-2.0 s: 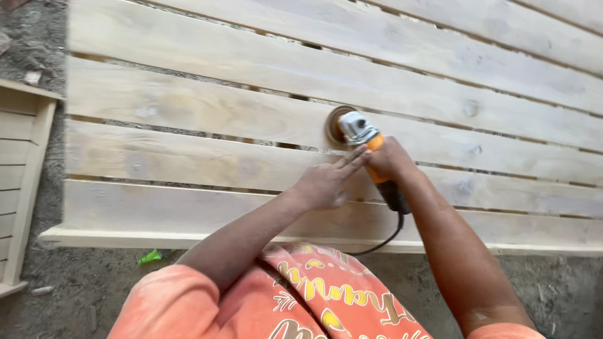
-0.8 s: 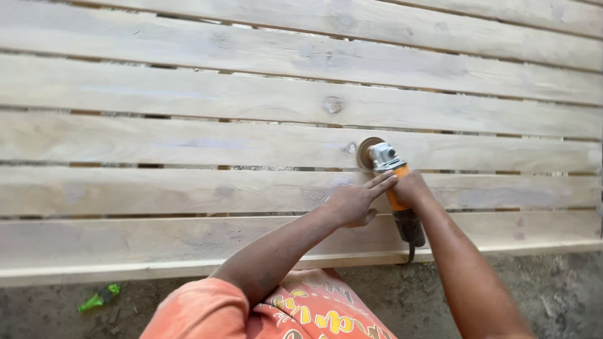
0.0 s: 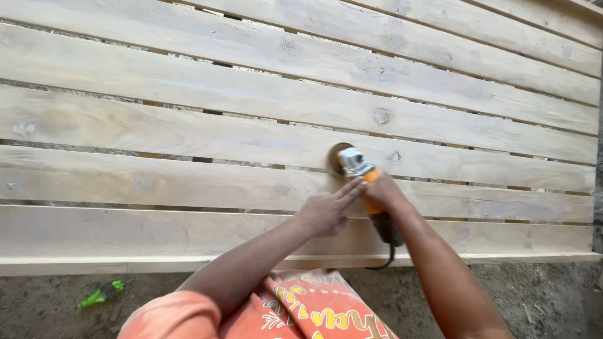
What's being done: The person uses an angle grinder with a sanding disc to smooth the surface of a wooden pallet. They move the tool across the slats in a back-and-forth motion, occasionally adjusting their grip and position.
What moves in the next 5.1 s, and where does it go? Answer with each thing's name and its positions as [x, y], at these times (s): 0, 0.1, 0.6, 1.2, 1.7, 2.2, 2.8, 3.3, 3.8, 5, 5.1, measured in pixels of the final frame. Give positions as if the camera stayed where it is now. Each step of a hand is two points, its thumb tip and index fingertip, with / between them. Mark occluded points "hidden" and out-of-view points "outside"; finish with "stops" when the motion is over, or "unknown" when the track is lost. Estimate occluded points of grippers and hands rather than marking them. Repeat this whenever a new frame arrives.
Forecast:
orange and black angle grinder: [369, 183] [398, 189] [468, 201] [468, 192] [435, 191] [523, 204] [427, 183] [473, 189] [564, 201] [378, 138] [408, 143]
left hand: [339, 222]/[362, 184] [367, 217]/[398, 183] [440, 222]/[470, 197] [320, 169]/[319, 144] [322, 172]/[319, 145] [323, 170]/[321, 142] [321, 166]/[318, 145] [321, 171]/[320, 152] [325, 164]/[322, 145] [198, 162]/[178, 143] [189, 160]/[160, 142]
right hand: [359, 188]/[365, 187] [385, 193]/[388, 189] [452, 201]/[456, 202] [456, 190]/[459, 189] [421, 191]/[429, 191] [511, 201]/[512, 202] [415, 188]/[422, 182] [460, 194]/[468, 194] [553, 196]/[554, 199] [367, 150]/[377, 145] [393, 150]/[405, 145]

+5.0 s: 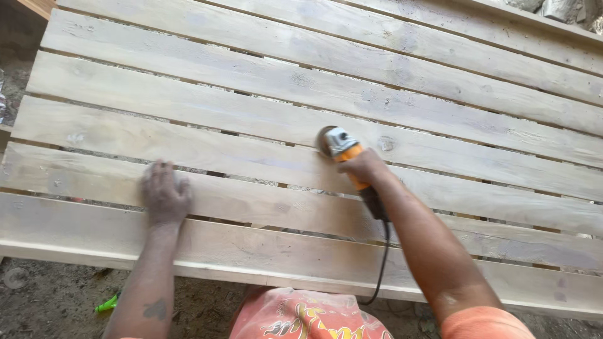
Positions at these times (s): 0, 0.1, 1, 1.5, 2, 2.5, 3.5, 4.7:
orange and black angle grinder: [352, 161] [382, 166] [349, 149] [285, 156] [398, 174] [282, 141] [255, 143] [147, 183]
left hand: [184, 178]/[169, 162] [177, 177]/[154, 161] [227, 197]/[202, 175] [136, 178]/[95, 151] [81, 181]/[49, 159] [123, 182]/[77, 158] [96, 178]/[77, 153] [37, 189]/[31, 165]
right hand: [341, 171]/[353, 168] [367, 172]/[381, 168] [335, 158]/[347, 158] [271, 165]/[286, 160] [383, 169]/[390, 170] [265, 150]/[282, 147] [238, 150]/[257, 149] [126, 195]/[151, 191]

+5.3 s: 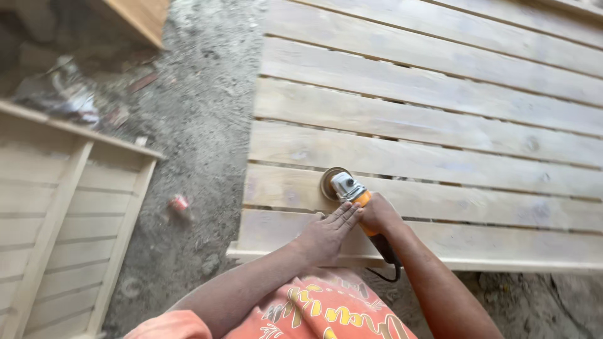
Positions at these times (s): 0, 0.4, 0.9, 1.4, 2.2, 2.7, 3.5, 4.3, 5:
orange and black angle grinder: [363, 204] [436, 205] [410, 210] [295, 196] [385, 231] [440, 228] [296, 216] [278, 202] [337, 215]
left hand: [338, 240]/[359, 208] [408, 225]/[439, 200] [386, 239]/[410, 210] [277, 246]/[285, 203] [361, 277]/[389, 241] [416, 251]/[447, 226] [291, 271]/[281, 225] [256, 247]/[253, 204] [307, 242]/[326, 205]
right hand: [355, 211]/[358, 208] [422, 209]/[424, 209] [401, 212]/[402, 217] [289, 205]/[303, 207] [374, 244]/[383, 235] [425, 230]/[432, 230] [293, 231]/[308, 221] [278, 206]/[286, 203] [335, 213]/[340, 213]

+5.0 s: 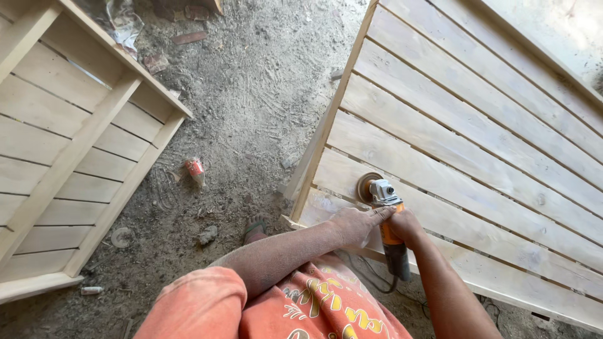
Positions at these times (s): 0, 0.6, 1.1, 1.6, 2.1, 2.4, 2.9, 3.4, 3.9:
orange and black angle grinder: [391, 216] [370, 189] [427, 216] [461, 234] [394, 201] [348, 179] [360, 190] [377, 214] [332, 163]
left hand: [362, 231]/[395, 203] [345, 217]/[368, 181] [404, 237]/[436, 206] [437, 245]/[477, 224] [369, 231]/[393, 194] [327, 219]/[340, 174] [326, 216]/[354, 180] [343, 229]/[377, 199] [304, 195]/[322, 155]
right hand: [382, 213]/[383, 215] [354, 192]/[365, 196] [407, 216]/[415, 220] [449, 228]/[449, 237] [375, 202]/[384, 206] [332, 186]/[347, 189] [345, 194]/[356, 201] [372, 210]/[372, 216] [319, 170]/[331, 176]

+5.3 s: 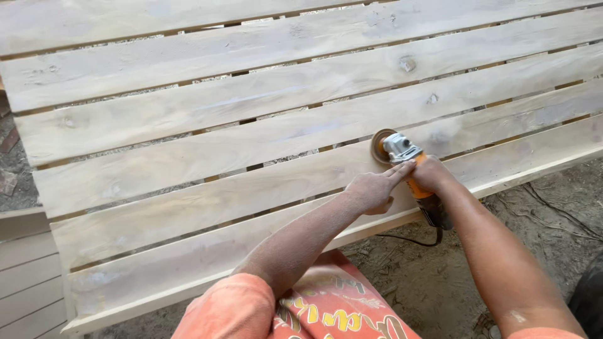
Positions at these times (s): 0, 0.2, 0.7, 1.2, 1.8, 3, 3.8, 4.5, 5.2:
orange and black angle grinder: [415, 167] [416, 175] [288, 200] [284, 217] [405, 178] [258, 213] [470, 156] [435, 170] [459, 173]
left hand: [385, 195]/[414, 160] [384, 193]/[417, 164] [270, 252]/[273, 209] [277, 265]/[263, 223] [387, 224]/[400, 179] [266, 262]/[243, 227] [450, 204]/[471, 161] [427, 212]/[432, 168] [450, 223]/[464, 176]
right hand: [408, 168]/[411, 166] [405, 175]/[406, 175] [283, 209]/[299, 201] [278, 231]/[285, 210] [394, 193]/[397, 180] [258, 231]/[269, 206] [450, 171]/[460, 166] [415, 178]/[419, 170] [443, 182]/[456, 179]

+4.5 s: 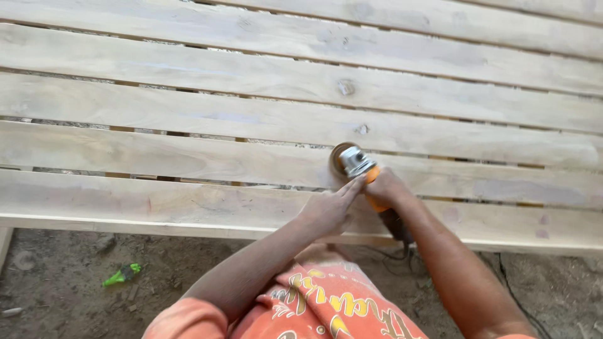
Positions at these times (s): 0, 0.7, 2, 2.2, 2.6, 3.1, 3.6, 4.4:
orange and black angle grinder: [371, 180] [396, 190] [309, 191] [294, 196] [364, 222] [366, 218] [367, 213] [199, 190]
left hand: [346, 218]/[360, 173] [368, 236]/[390, 190] [301, 242]/[291, 195] [283, 246]/[271, 197] [332, 264]/[346, 221] [347, 276]/[358, 232] [351, 255]/[372, 215] [205, 231]/[184, 192]
right hand: [353, 184]/[364, 180] [382, 197]/[400, 199] [298, 206]/[318, 199] [286, 209]/[303, 201] [349, 229]/[357, 223] [357, 233]/[371, 223] [358, 222]/[364, 219] [197, 201]/[222, 190]

